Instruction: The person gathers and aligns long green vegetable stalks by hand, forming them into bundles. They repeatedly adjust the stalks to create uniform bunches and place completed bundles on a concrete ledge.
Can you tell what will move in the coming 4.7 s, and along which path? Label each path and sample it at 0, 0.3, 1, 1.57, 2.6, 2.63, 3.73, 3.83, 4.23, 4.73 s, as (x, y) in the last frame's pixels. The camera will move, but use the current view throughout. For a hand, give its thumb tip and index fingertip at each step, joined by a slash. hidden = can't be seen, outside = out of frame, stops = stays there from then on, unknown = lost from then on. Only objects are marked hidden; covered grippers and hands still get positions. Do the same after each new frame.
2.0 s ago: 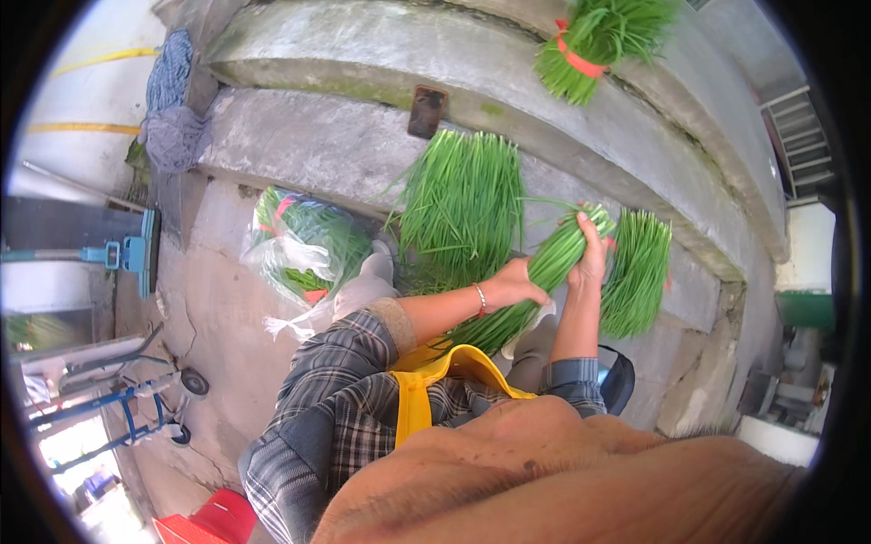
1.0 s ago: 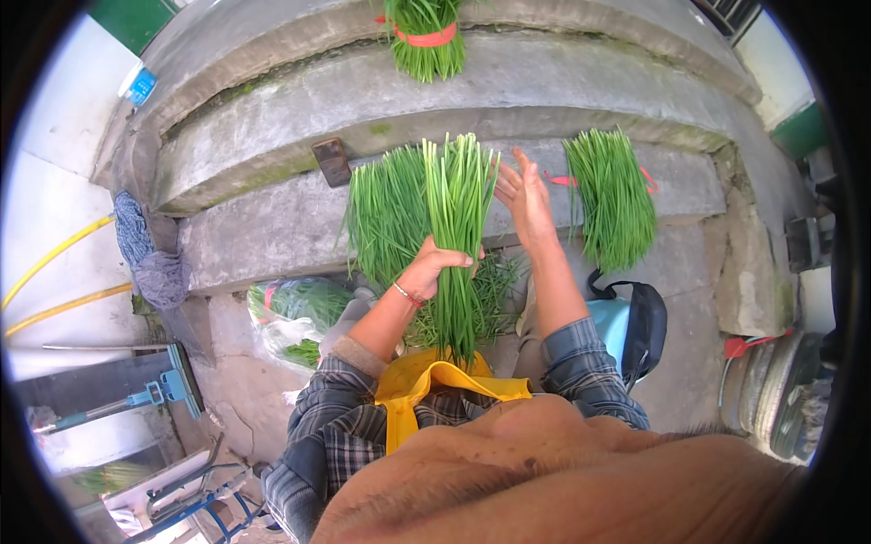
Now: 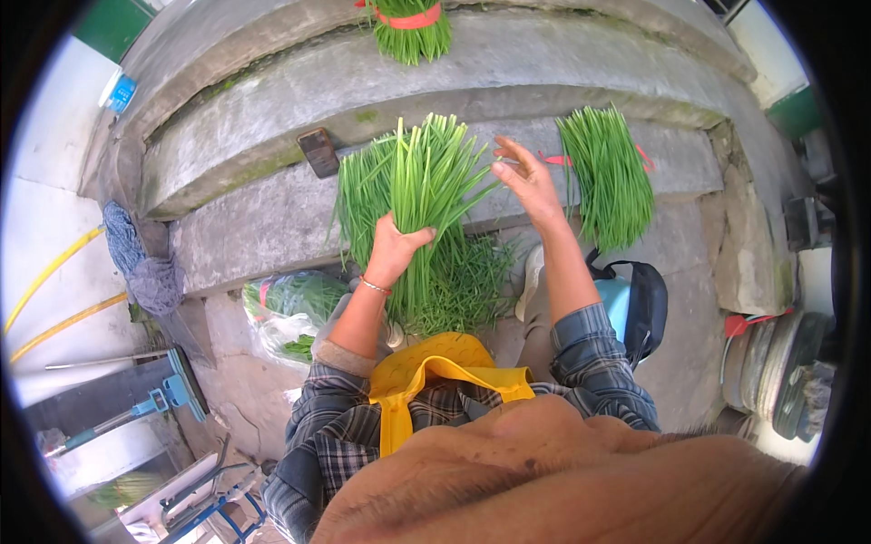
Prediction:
large bunch of green chives: (419, 211) (426, 209) (423, 216) (416, 215) (394, 217) (395, 217) (413, 221) (419, 223) (416, 221) (401, 221)
left hand: (432, 230)/(430, 218) (427, 236)/(425, 220) (423, 243)/(421, 220) (424, 234)/(423, 217) (400, 219)/(410, 205) (402, 219)/(412, 206) (425, 231)/(430, 214) (431, 236)/(437, 216) (426, 231)/(434, 212) (412, 222)/(422, 200)
right hand: (494, 161)/(497, 143) (488, 184)/(488, 184) (486, 190)/(486, 183) (515, 159)/(510, 164) (505, 148)/(494, 141) (503, 149)/(491, 143) (493, 153)/(484, 161) (488, 159)/(481, 167) (486, 164)/(480, 172) (512, 155)/(497, 155)

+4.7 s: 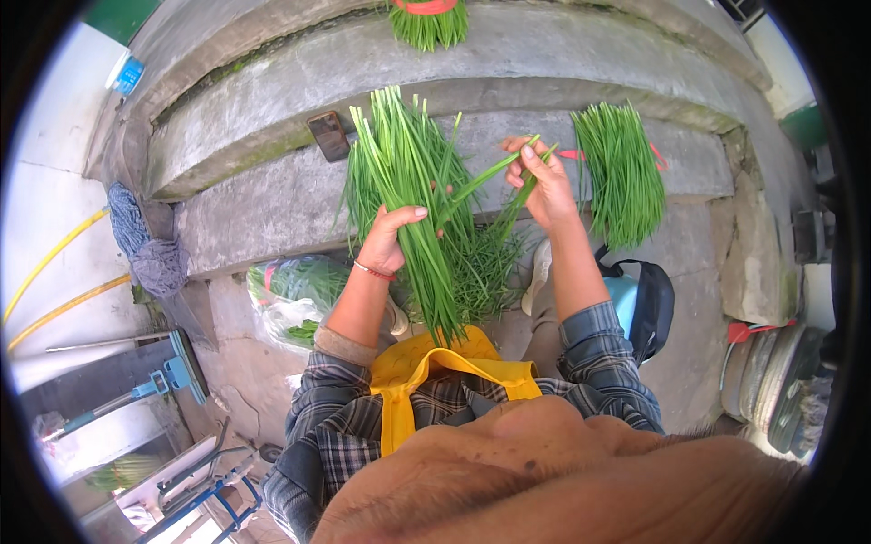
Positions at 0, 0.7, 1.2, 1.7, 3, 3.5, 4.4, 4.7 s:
large bunch of green chives: (412, 208) (398, 201) (432, 211) (424, 204) (436, 206) (433, 207) (423, 205) (420, 205)
small bunch of green chives: (513, 207) (521, 200) (498, 211) (500, 211) (482, 224) (478, 220) (486, 226) (485, 226)
left hand: (424, 209)/(434, 188) (410, 202)/(412, 187) (451, 217)/(454, 196) (444, 211)/(446, 190) (458, 207)/(455, 189) (454, 208)/(451, 191) (442, 205)/(438, 192) (440, 205)/(436, 194)
right hand: (528, 146)/(513, 145) (563, 140)/(542, 127) (524, 153)/(499, 143) (510, 156)/(490, 151) (472, 176)/(456, 165) (475, 178)/(462, 167) (475, 193)/(464, 185) (478, 195)/(474, 196)

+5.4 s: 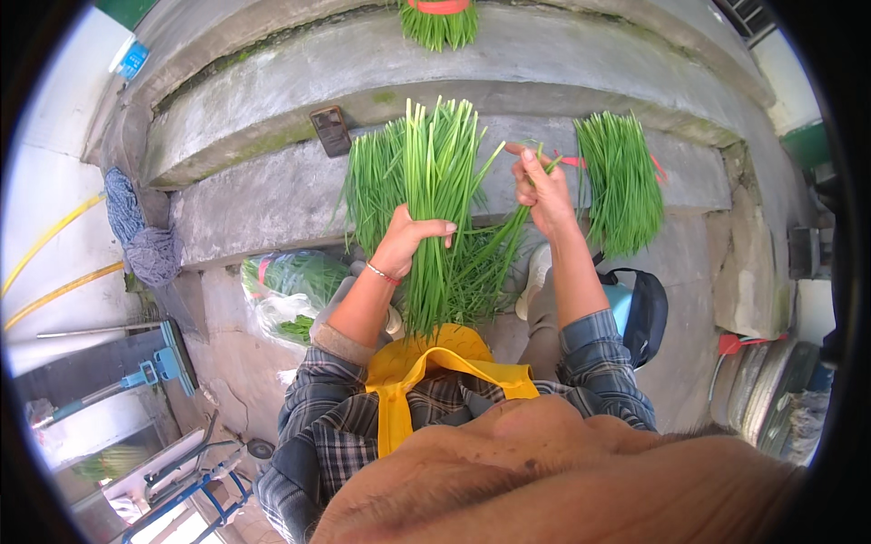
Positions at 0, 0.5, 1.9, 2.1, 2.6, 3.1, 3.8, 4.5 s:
small bunch of green chives: (509, 231) (520, 226) (521, 202) (519, 212) (521, 219) (539, 223) (508, 220) (517, 211)
left hand: (449, 228)/(457, 208) (458, 237)/(460, 223) (434, 212)/(452, 189) (446, 234)/(469, 210) (443, 224)/(456, 200) (441, 229)/(454, 201) (442, 227)/(456, 200) (425, 215)/(452, 199)
right hand: (525, 151)/(510, 149) (505, 169)/(504, 171) (587, 140)/(574, 143) (539, 144)/(528, 144) (533, 149)/(529, 151) (523, 161)/(519, 149) (522, 154)/(519, 159) (562, 151)/(553, 147)

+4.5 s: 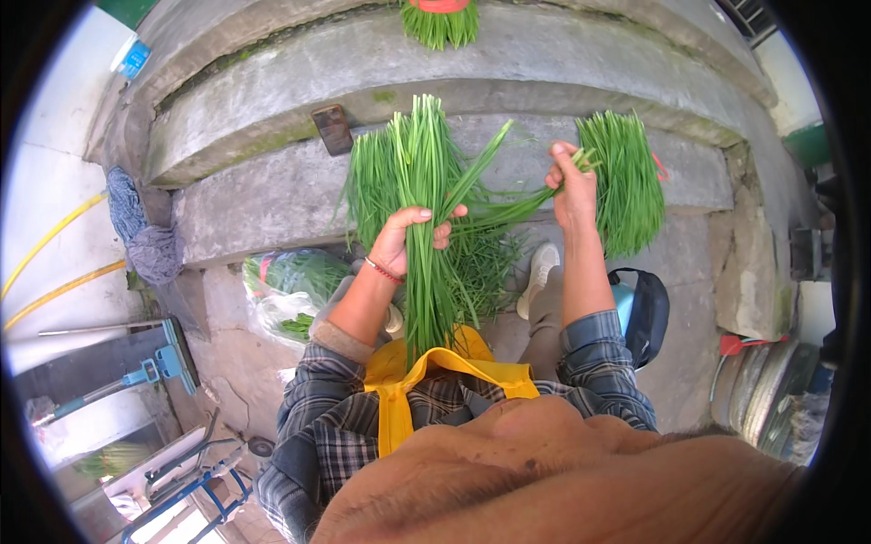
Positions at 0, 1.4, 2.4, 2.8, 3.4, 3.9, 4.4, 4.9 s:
large bunch of green chives: (426, 218) (373, 198) (438, 219) (436, 220) (425, 214) (444, 221) (444, 219) (431, 211)
small bunch of green chives: (517, 209) (539, 176) (514, 233) (520, 232) (521, 197) (523, 241) (517, 239) (518, 221)
left hand: (424, 214)/(451, 198) (380, 187)/(383, 171) (456, 235)/(454, 216) (453, 226)/(452, 216) (443, 212)/(443, 205) (455, 238)/(458, 215) (452, 228)/(461, 210) (448, 225)/(441, 199)
right hand: (562, 149)/(552, 145) (636, 155)/(623, 151) (521, 150)/(518, 158) (521, 152)/(518, 163) (581, 143)/(567, 145) (515, 155)/(518, 160) (516, 155)/(519, 160) (555, 143)/(554, 144)

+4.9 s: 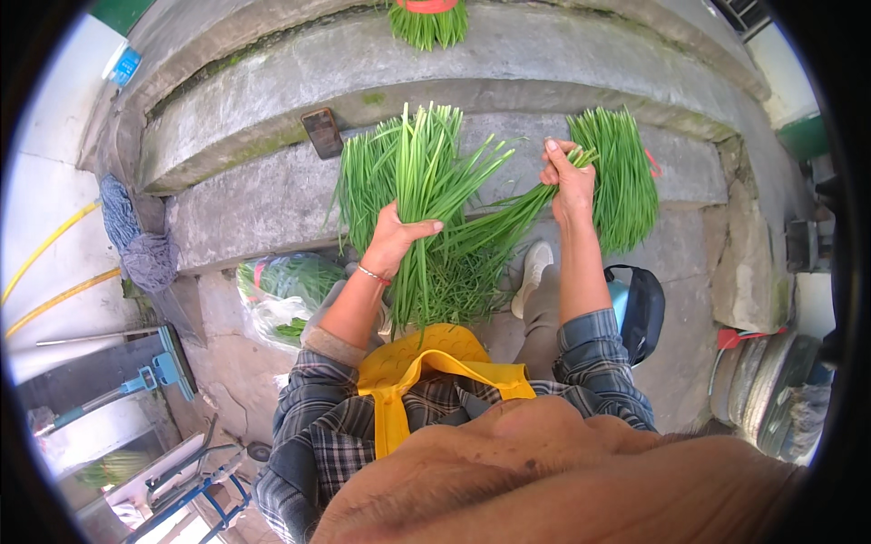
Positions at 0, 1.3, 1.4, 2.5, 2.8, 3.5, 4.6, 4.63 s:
large bunch of green chives: (422, 212) (412, 214) (416, 215) (399, 203) (425, 214) (374, 190) (434, 218) (434, 218)
small bunch of green chives: (510, 220) (536, 223) (528, 228) (511, 209) (496, 225) (483, 220) (481, 229) (481, 229)
left hand: (439, 227)/(432, 200) (428, 215)/(430, 200) (430, 216)/(434, 202) (415, 196)/(413, 192) (444, 215)/(441, 208) (395, 200)/(387, 188) (454, 223)/(453, 212) (455, 225)/(454, 213)
right hand: (546, 142)/(545, 142) (528, 156)/(533, 147) (506, 165)/(508, 149) (573, 138)/(560, 143) (541, 142)/(530, 149) (544, 145)/(536, 149) (489, 164)/(488, 168) (488, 165)/(488, 169)

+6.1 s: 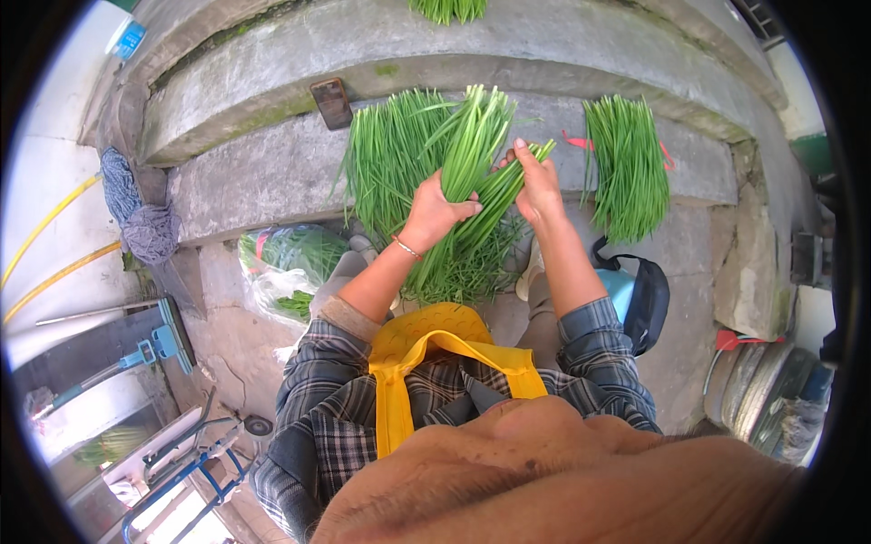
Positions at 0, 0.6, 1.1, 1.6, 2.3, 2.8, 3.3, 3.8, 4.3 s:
large bunch of green chives: (457, 186) (461, 188) (442, 188) (432, 183) (446, 194) (438, 190) (444, 195) (431, 183) (444, 200)
small bunch of green chives: (490, 208) (493, 209) (497, 223) (549, 200) (536, 218) (540, 213) (530, 221) (518, 206) (511, 209)
left hand: (477, 203)/(471, 183) (479, 208)/(473, 183) (459, 197)/(460, 183) (447, 200)/(449, 187) (456, 203)/(464, 197) (450, 198)/(459, 194) (454, 204)/(460, 192) (445, 188)/(443, 181) (456, 192)/(465, 186)
right hand: (518, 138)/(512, 149) (516, 141)/(508, 148) (493, 154)/(494, 156) (527, 140)/(531, 136) (526, 148)/(524, 148) (530, 150)/(525, 148) (524, 138)/(529, 147) (556, 125)/(554, 129) (532, 139)/(524, 127)

